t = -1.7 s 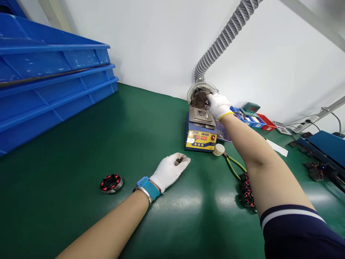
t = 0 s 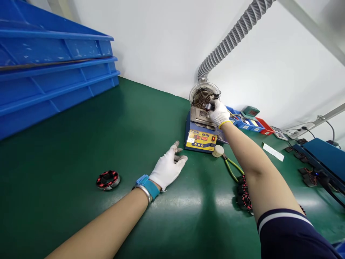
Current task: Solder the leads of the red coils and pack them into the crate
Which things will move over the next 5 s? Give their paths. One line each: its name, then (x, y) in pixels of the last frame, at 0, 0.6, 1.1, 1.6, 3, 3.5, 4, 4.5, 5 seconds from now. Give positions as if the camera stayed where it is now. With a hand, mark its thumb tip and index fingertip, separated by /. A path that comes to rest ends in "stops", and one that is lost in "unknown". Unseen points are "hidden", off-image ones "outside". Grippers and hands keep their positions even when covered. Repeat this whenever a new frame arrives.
red wound coil: (210, 106) (209, 108) (209, 108) (216, 120) hidden hidden hidden hidden hidden
red wound coil: (108, 180) (108, 180) (108, 180) (108, 180) (172, 166) (177, 165) (176, 165) (181, 163) (189, 158)
left hand: (185, 156)/(179, 142) (186, 157)/(180, 143) (186, 157)/(180, 144) (186, 157)/(180, 145) (181, 175)/(174, 156) (182, 171)/(177, 161) (182, 168)/(176, 160) (181, 169)/(178, 163) (172, 152)/(169, 159)
right hand: (210, 112)/(210, 103) (209, 112)/(209, 104) (209, 112)/(209, 104) (218, 121)/(215, 116) (188, 171)/(185, 159) (181, 173)/(182, 163) (185, 167)/(182, 158) (184, 170)/(188, 153) (190, 161)/(191, 150)

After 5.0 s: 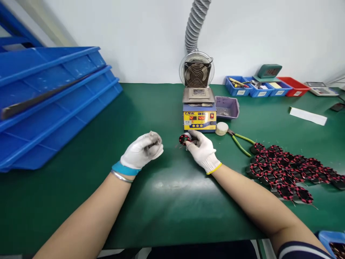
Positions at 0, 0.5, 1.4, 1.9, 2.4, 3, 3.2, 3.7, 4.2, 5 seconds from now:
red wound coil: (184, 140) (181, 141) (181, 142) (184, 140) (191, 79) (196, 78) (193, 72) (182, 80) (192, 77) (183, 78)
left hand: (159, 135)/(161, 143) (167, 137)/(163, 143) (169, 144)/(169, 148) (167, 140)/(167, 143) (176, 143)/(176, 144) (176, 142)/(177, 143) (176, 142)/(176, 142) (174, 139)/(174, 134) (175, 140)/(175, 136) (175, 139)/(174, 133)
right hand: (185, 142)/(187, 131) (182, 144)/(185, 133) (182, 145)/(184, 133) (184, 144)/(187, 131) (192, 88)/(192, 75) (200, 88)/(198, 79) (196, 80)/(196, 70) (186, 87)/(185, 76) (198, 86)/(195, 79) (186, 86)/(185, 75)

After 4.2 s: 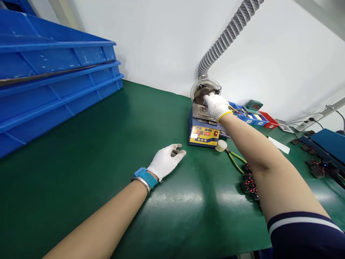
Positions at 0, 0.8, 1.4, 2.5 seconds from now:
red wound coil: (208, 99) (204, 99) (174, 142) (207, 103)
left hand: (185, 152)/(182, 147) (185, 150)/(181, 143) (177, 149)/(167, 133) (186, 153)/(178, 138)
right hand: (209, 107)/(207, 100) (203, 106)/(202, 96) (172, 138)/(177, 143) (204, 106)/(208, 101)

